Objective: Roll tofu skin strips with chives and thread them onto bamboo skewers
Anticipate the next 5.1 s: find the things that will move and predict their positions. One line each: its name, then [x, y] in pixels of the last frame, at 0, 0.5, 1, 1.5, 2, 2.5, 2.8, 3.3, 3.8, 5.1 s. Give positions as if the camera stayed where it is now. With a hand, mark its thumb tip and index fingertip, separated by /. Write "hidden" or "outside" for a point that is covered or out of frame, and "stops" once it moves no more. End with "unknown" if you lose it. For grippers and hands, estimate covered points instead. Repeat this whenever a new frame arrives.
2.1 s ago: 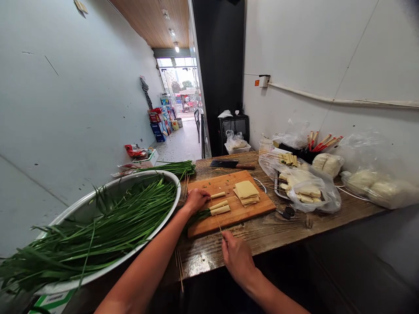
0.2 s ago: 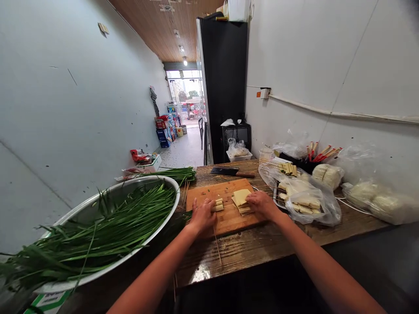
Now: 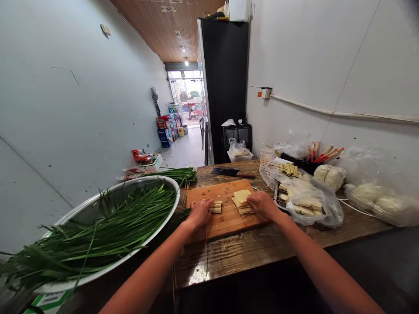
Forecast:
bamboo skewer with tofu chive rolls: [215, 209] [200, 212] [192, 214] stops
tofu skin roll with chives: [217, 203] [202, 206] [196, 208] stops
tofu skin sheet: [242, 197] [217, 192] [220, 211] [219, 216] stops
small bunch of chives: hidden hidden hidden hidden [139, 221] [140, 200] [146, 195] [145, 198] [148, 204] [210, 191]
left hand: [208, 213]/[215, 202] [196, 215]/[202, 205] [227, 233]/[225, 219] [142, 241]/[151, 239] [127, 233]/[133, 232] [136, 209]/[142, 209] [135, 201]/[136, 207] [140, 207]/[134, 214] [139, 209]/[139, 214] [205, 196]/[204, 202]
right hand: [249, 200]/[250, 204] [223, 196]/[223, 199] [230, 232]/[225, 221] [166, 210]/[169, 212] [155, 218]/[156, 216] [151, 200]/[145, 199] [161, 196]/[155, 194] [155, 199]/[153, 192] [159, 205]/[157, 198] [214, 194]/[209, 186]

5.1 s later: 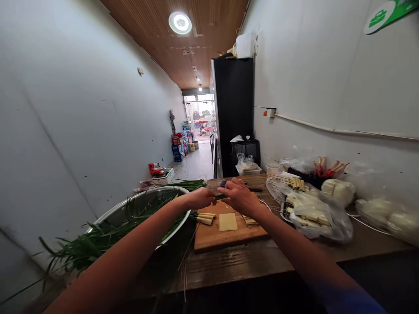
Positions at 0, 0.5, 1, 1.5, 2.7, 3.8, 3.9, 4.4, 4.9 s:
small bunch of chives: [220, 197] [230, 196] [233, 196] [237, 200] [229, 224] [230, 225] [230, 225] [231, 228] hidden
left hand: [216, 201]/[215, 206] [228, 199]/[228, 204] [231, 198]/[226, 204] [235, 199]/[238, 206] [226, 223]/[229, 224] [227, 229]/[227, 228] [227, 228]/[227, 229] [227, 228]/[228, 227] [229, 231]/[228, 233]
right hand: [223, 200]/[219, 193] [234, 202]/[233, 202] [238, 200]/[239, 203] [236, 196]/[238, 198] [233, 224]/[232, 227] [235, 224]/[238, 229] [235, 225]/[238, 228] [238, 230]/[239, 232] [237, 229]/[239, 231]

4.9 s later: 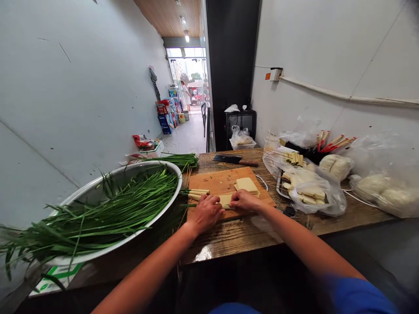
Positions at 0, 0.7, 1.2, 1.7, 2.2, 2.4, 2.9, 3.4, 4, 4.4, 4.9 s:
left hand: [222, 209]/[221, 211] [221, 209]/[220, 211] [220, 205]/[221, 210] [218, 204]/[221, 206] [220, 205]/[222, 210] [219, 205]/[222, 208] [220, 208]/[223, 207] [220, 206]/[221, 211] [220, 207]/[220, 209] [219, 204]/[219, 208] [217, 199]/[217, 205]
right hand: [231, 206]/[233, 208] [230, 207]/[232, 210] [230, 207]/[233, 211] [229, 207]/[231, 209] [230, 206]/[230, 208] [232, 205]/[229, 206] [231, 204]/[229, 206] [230, 202]/[230, 205] [228, 202]/[229, 204] [227, 204]/[228, 203] [226, 198]/[227, 198]

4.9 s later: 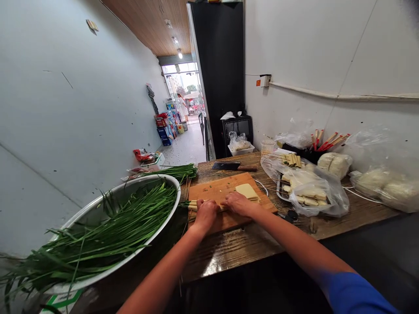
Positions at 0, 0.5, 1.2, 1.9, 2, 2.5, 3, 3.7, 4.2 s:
bamboo skewer with tofu chive rolls: [192, 207] [192, 207] [192, 207] [195, 232] [200, 239] [235, 231] [234, 221] [232, 221] [231, 221]
tofu skin roll with chives: [194, 202] [194, 202] [194, 202] [194, 231] [197, 236] [217, 223] [232, 214] stops
right hand: [226, 207]/[227, 207] [226, 209]/[227, 209] [186, 257]/[184, 255] [192, 286]/[193, 276] [215, 299]/[212, 292] [262, 291]/[254, 291] [254, 260]/[246, 248] [250, 257]/[239, 241] [246, 260]/[238, 244]

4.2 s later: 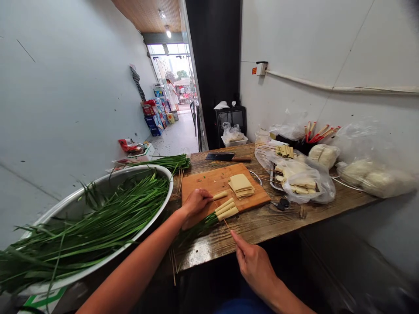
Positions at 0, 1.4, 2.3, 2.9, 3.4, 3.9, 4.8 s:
bamboo skewer with tofu chive rolls: [225, 211] [223, 209] [219, 203] [223, 201] [224, 198] [221, 197] [212, 205]
tofu skin roll with chives: [224, 205] [221, 203] [219, 197] [224, 196] [224, 193] [221, 192] [210, 201]
tofu skin sheet: [219, 195] [218, 194] [218, 193] [225, 193] [223, 189] [220, 189] [208, 198]
thin bamboo skewer: [173, 266] [173, 266] [173, 266] hidden hidden hidden [176, 254]
left hand: [212, 199]/[214, 201] [210, 198]/[213, 201] [210, 198]/[213, 200] [224, 205]/[225, 193] [221, 199]/[222, 190] [222, 201]/[220, 190] [164, 304]/[177, 291]
right hand: [240, 247]/[232, 232] [234, 245]/[227, 230] [227, 235]/[222, 221] [225, 237]/[220, 220] [229, 228]/[229, 211] [226, 183]/[224, 184] [177, 263]/[179, 265]

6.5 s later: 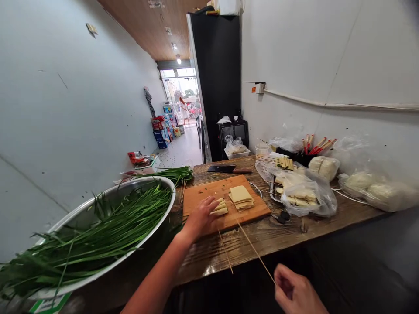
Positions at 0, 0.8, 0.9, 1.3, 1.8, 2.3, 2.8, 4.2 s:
thin bamboo skewer: [257, 254] [242, 228] [243, 226] [243, 225] [239, 233] [239, 234] [238, 235] [233, 228]
left hand: [216, 216]/[219, 206] [221, 210]/[220, 200] stops
right hand: [272, 281]/[275, 289] [256, 244]/[246, 237] [256, 244]/[247, 236] [258, 248]/[249, 235] [260, 263]/[248, 249] [259, 266]/[248, 251] [256, 264]/[246, 251] [246, 255]/[239, 245]

